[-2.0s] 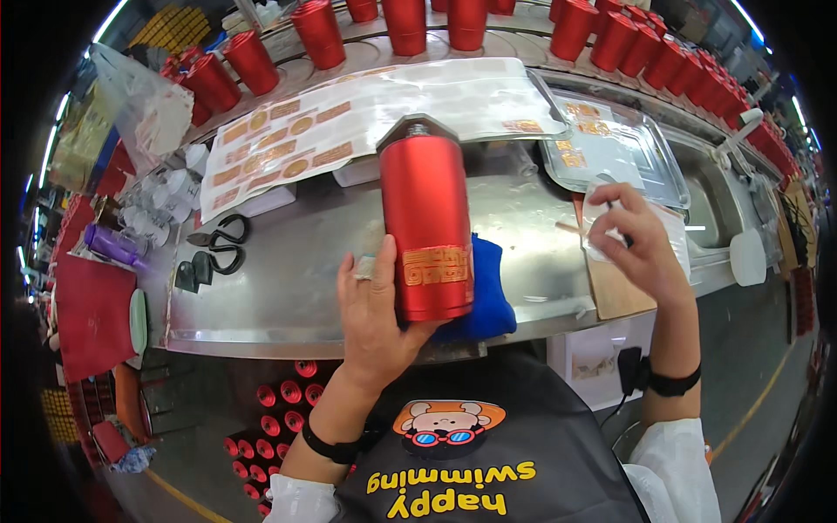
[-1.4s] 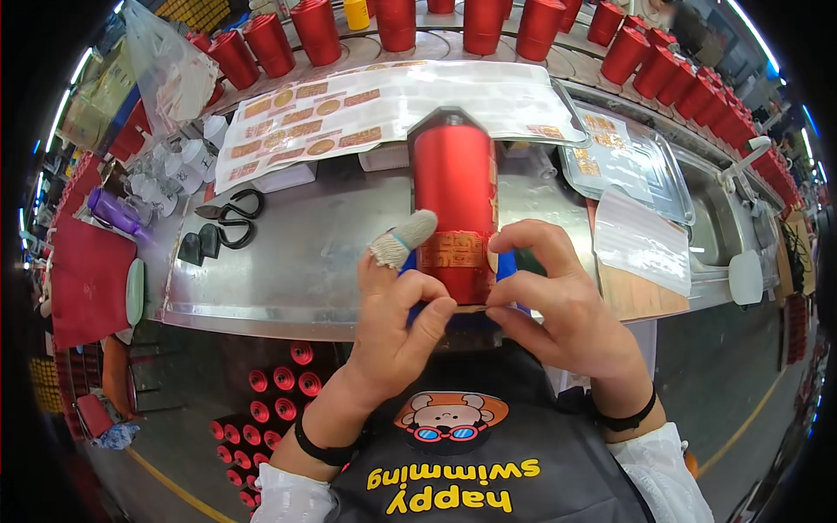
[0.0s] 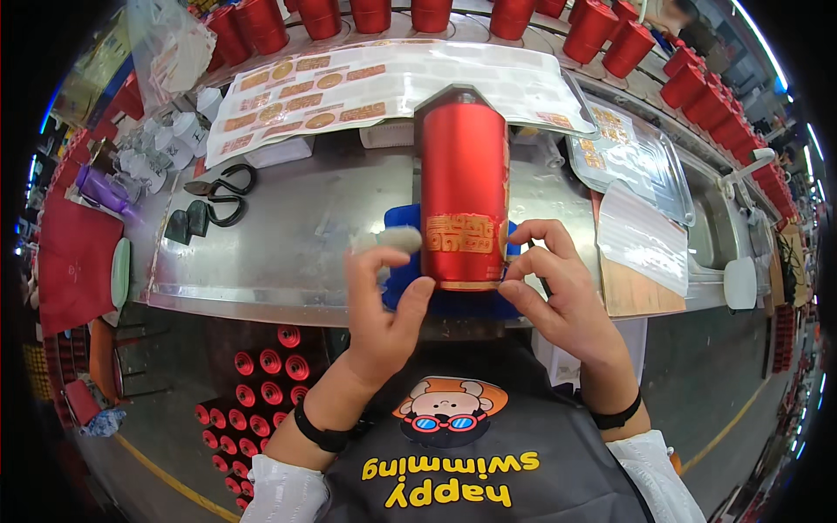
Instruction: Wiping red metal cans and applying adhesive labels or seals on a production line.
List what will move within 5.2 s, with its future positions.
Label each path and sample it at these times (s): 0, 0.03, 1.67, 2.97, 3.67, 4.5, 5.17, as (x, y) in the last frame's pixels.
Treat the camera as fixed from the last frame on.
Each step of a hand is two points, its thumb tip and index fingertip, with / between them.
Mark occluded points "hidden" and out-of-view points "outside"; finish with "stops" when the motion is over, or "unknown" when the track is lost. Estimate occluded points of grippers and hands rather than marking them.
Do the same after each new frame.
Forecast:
thin gold strip decal: (468, 285) (469, 285) (504, 286) (489, 285) stops
left hand: (427, 281)/(404, 257) (424, 285)/(403, 263) (451, 306)/(473, 315) (444, 308)/(462, 308) stops
right hand: (504, 290)/(516, 282) (504, 290)/(515, 282) (540, 295)/(546, 296) (527, 289)/(535, 292) (523, 290)/(529, 290) (518, 290)/(524, 285) (513, 288)/(519, 283)

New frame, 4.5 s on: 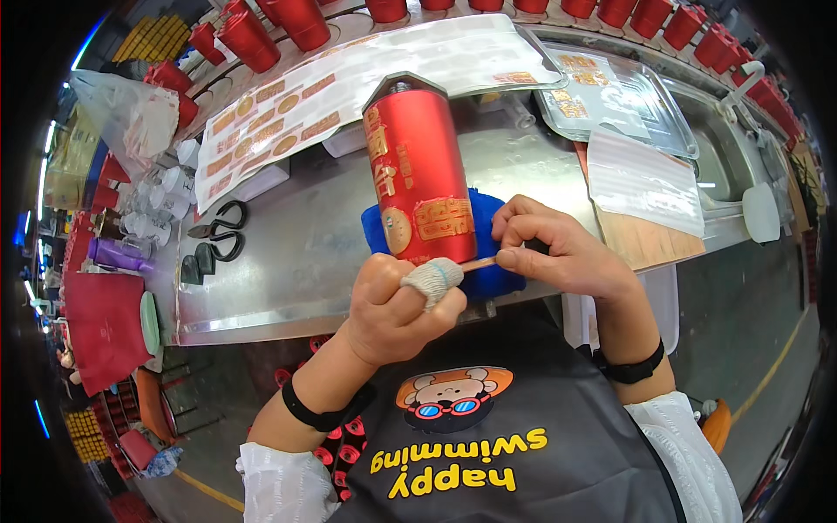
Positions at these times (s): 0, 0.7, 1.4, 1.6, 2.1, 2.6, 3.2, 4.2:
left hand: (435, 296)/(450, 298) (431, 295)/(446, 299) (431, 297)/(445, 297) (435, 293)/(453, 298) (439, 296)/(460, 296) (439, 299)/(458, 296) (438, 301)/(454, 299) (445, 276)/(462, 261)
right hand: (502, 266)/(510, 259) (496, 265)/(505, 259) (489, 267)/(498, 260) (491, 267)/(500, 260) (488, 267)/(496, 260) (485, 264)/(494, 258) stops

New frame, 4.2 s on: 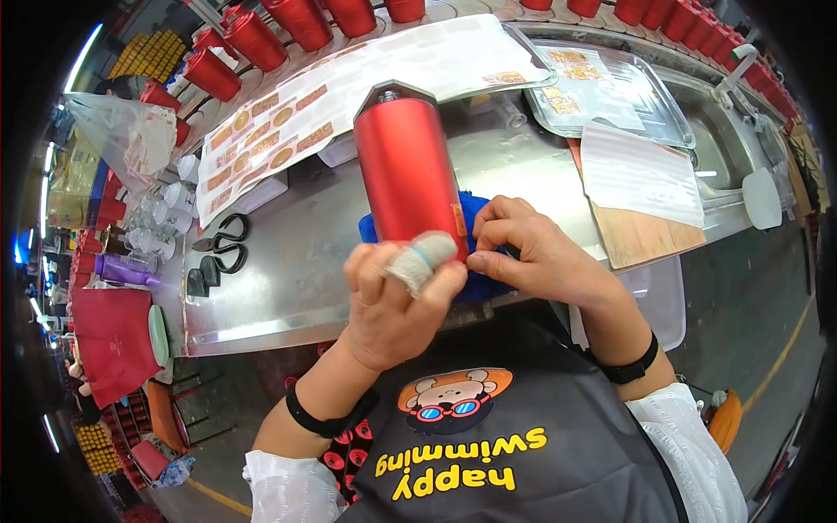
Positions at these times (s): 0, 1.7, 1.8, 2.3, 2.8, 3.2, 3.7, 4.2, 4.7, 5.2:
left hand: (443, 280)/(458, 264) (423, 272)/(376, 218) (424, 272)/(374, 219) (410, 304)/(409, 295) (417, 311)/(422, 308) (433, 313)/(442, 306) (430, 277)/(386, 237) (427, 279)/(383, 237) (424, 277)/(376, 233) unknown
right hand: (477, 266)/(489, 256) (470, 279)/(484, 264) (470, 279)/(484, 264) (472, 281)/(486, 264) (472, 280)/(486, 263) (470, 281)/(485, 264) (468, 283)/(485, 264) (467, 282)/(484, 263) (470, 279)/(481, 260) (494, 292)/(477, 265)

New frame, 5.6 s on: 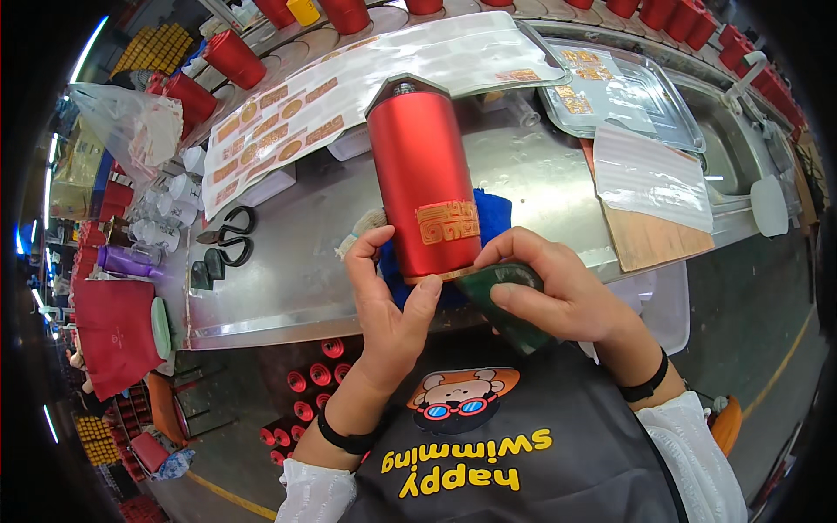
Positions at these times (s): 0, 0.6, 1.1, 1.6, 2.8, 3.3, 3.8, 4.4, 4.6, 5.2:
thin gold strip decal: (451, 273) (451, 273) (453, 273) (446, 273) (446, 272) (449, 272) (433, 276) (437, 279) (448, 280) (447, 282)
dark green squeegee: (506, 301) (506, 302) (509, 290) (474, 285) (471, 282) (466, 285) (462, 287) (580, 196) hidden hidden
left hand: (433, 280)/(386, 228) (434, 278)/(386, 228) (439, 274)/(388, 221) (425, 289)/(403, 218) (442, 264)/(405, 202) (447, 262)/(430, 200) (438, 272)/(398, 211) (430, 281)/(370, 215) (446, 286)/(380, 215) (225, 199)/(226, 199)
right hand: (498, 294)/(484, 266) (496, 292)/(485, 265) (504, 279)/(498, 251) (499, 308)/(488, 293) (499, 294)/(487, 290) unknown

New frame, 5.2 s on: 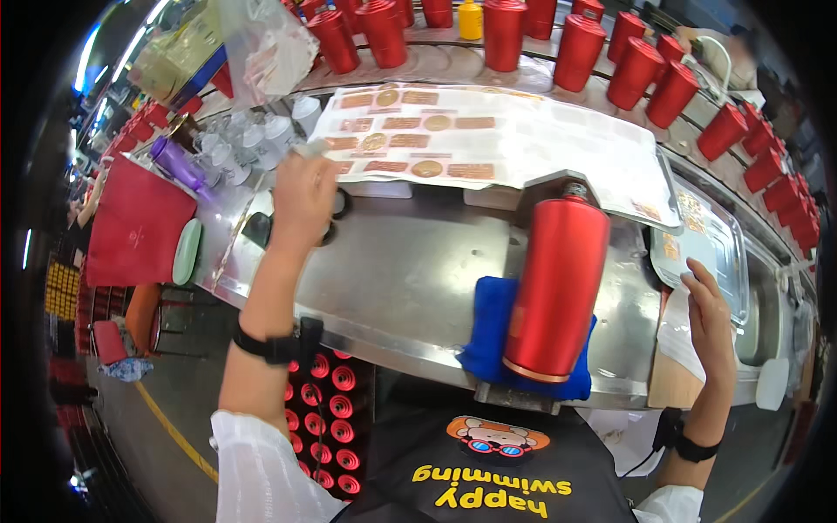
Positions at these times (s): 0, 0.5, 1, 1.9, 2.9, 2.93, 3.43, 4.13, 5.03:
gold lettering decal: (339, 167) (339, 167) (332, 168) (316, 171) (652, 289) (657, 285) (702, 224) hidden hidden
left hand: (333, 171)/(332, 171) (324, 161)/(323, 176) (332, 159)/(331, 168) (301, 166)/(293, 171) (596, 270)/(594, 268) (594, 274)/(592, 268) (489, 296)/(485, 284) (487, 311)/(478, 285) (539, 277)/(519, 214)
right hand: (693, 297)/(685, 279) (690, 305)/(683, 281) (683, 309)/(676, 283) (677, 310)/(673, 287) (648, 280)/(646, 279) (657, 274)/(655, 274) (706, 218)/(711, 216) (670, 192)/(671, 187) (585, 248)/(594, 239)

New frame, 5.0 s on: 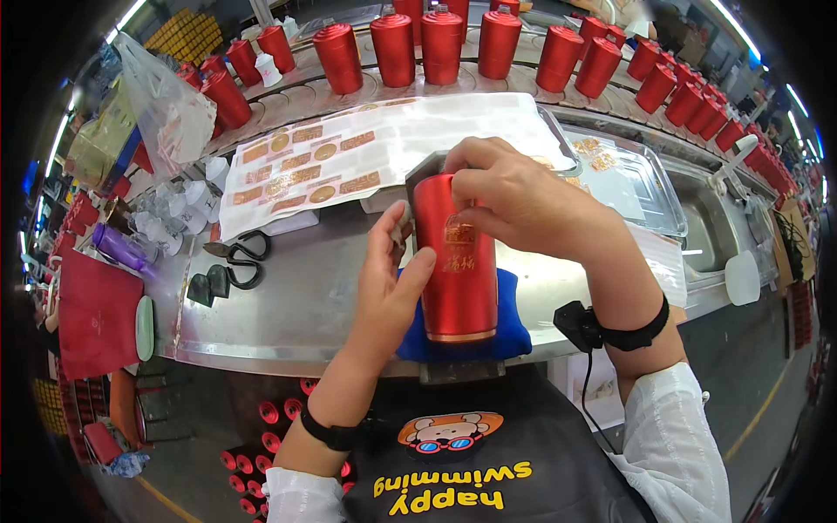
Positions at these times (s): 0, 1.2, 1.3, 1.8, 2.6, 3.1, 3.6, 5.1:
red metal bottle: (456, 256) (471, 248) (472, 246) (454, 255) stops
thin gold strip decal: (462, 337) (474, 324) (475, 323) (457, 341) (463, 334) (462, 339) (460, 337) (448, 337)
gold lettering decal: (459, 245) (480, 223) (480, 220) (462, 231) (458, 235) (455, 239) (456, 235) (455, 227)
left hand: (432, 256)/(405, 208) (474, 225)/(420, 188) (473, 224)/(419, 187) (459, 245)/(407, 197) (428, 225)/(404, 192) (440, 219)/(412, 188) (440, 210)/(413, 186) (451, 228)/(410, 186)
right hand: (468, 216)/(473, 204) (507, 241)/(495, 206) (507, 241)/(498, 205) (486, 272)/(478, 226) (478, 268)/(477, 216) unknown

